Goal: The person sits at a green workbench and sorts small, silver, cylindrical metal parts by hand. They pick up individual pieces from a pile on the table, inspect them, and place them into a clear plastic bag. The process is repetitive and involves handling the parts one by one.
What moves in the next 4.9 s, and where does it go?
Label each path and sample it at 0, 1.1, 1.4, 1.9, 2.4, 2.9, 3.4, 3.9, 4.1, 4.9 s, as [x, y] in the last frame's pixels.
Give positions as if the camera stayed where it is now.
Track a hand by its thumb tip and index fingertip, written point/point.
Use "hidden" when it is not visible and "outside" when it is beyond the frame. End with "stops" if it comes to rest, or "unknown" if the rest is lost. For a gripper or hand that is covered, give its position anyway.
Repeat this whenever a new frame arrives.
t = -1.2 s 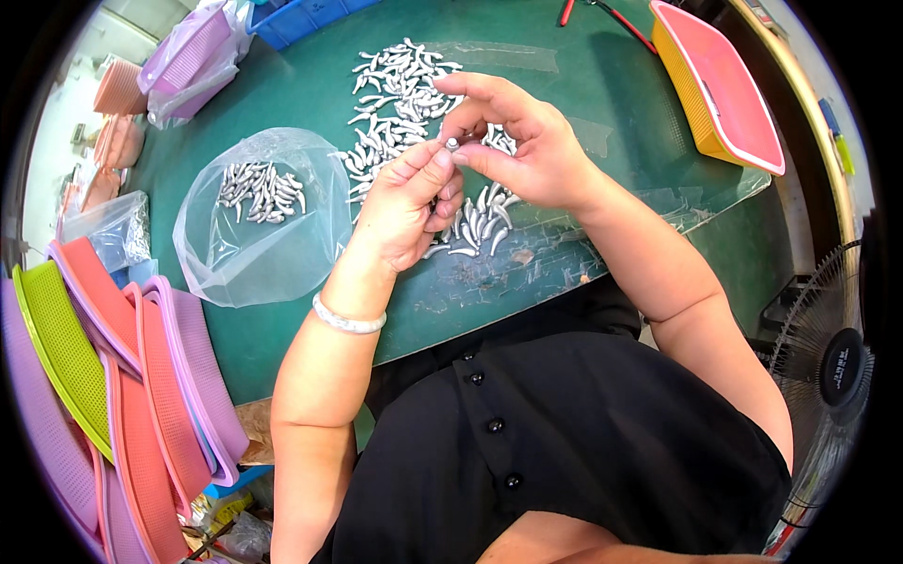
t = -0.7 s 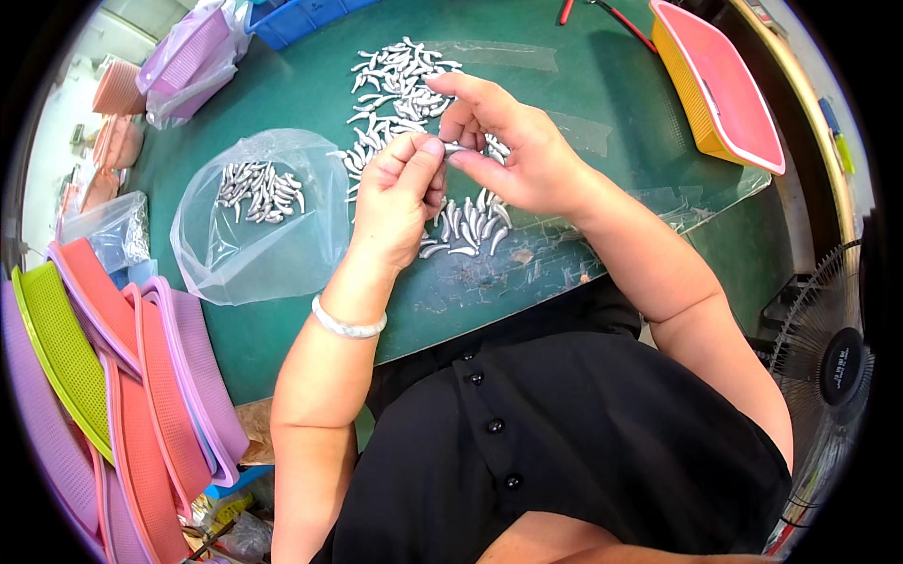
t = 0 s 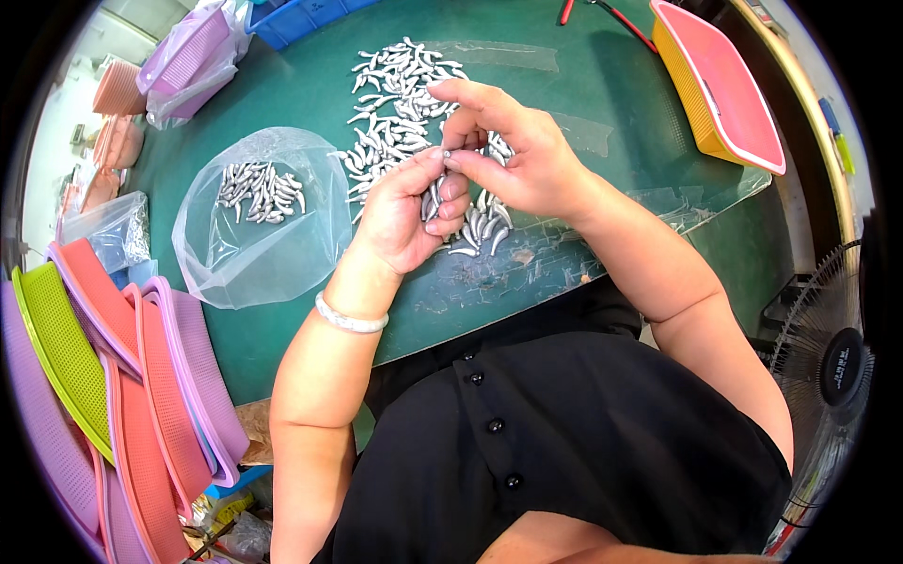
clear plastic bag of silver parts: [262, 214] [262, 214] [262, 214] [262, 214] [262, 214] [262, 214] [262, 214] [247, 223] [252, 240] [240, 254]
nested pink and yellow plastic baskets: [715, 89] [715, 89] [715, 89] [715, 89] [715, 89] [715, 89] [715, 89] [724, 78] [701, 51] [663, 5]
left hand: [437, 152]/[451, 162] [448, 173]/[465, 174] [288, 179]/[291, 167] [324, 235]/[304, 213] [83, 208]/[143, 141] [235, 87]/[273, 62] [323, 36]/outside [277, 191]/[274, 243] [269, 308]/[267, 319] [308, 554]/[301, 525]
right hand: [461, 157]/[436, 86] [472, 126]/[451, 87] [470, 125]/[449, 98] [464, 116]/[442, 93] [526, 77]/[449, 91] outside outside/[281, 42] [690, 136]/[694, 83] [679, 125]/[670, 67] [697, 327]/[677, 252]

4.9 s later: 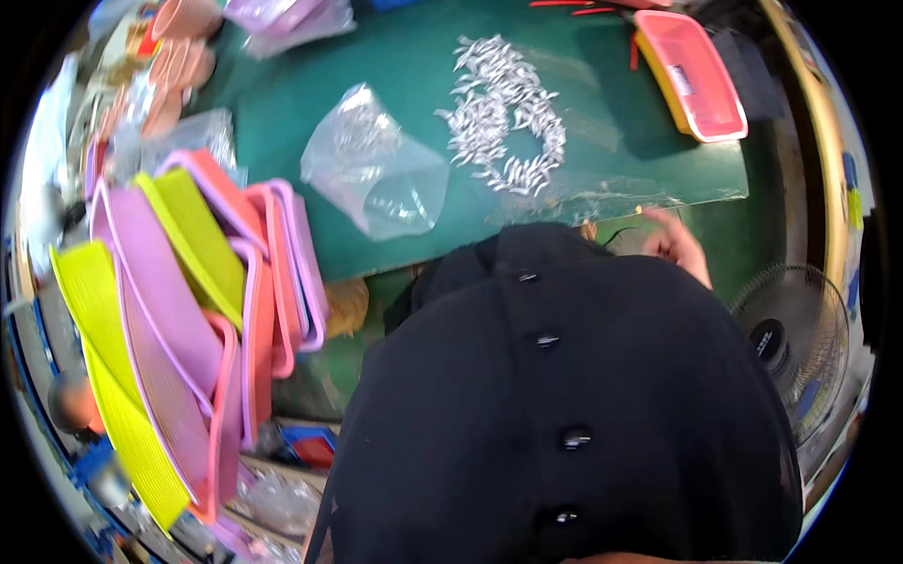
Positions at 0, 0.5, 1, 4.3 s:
left hand: [398, 371]/[393, 352] [414, 362]/[405, 335] [411, 330]/[403, 319] [710, 40]/[707, 40]
right hand: [641, 263]/[639, 223] [495, 297]/[454, 276] [464, 291]/[409, 273] unknown

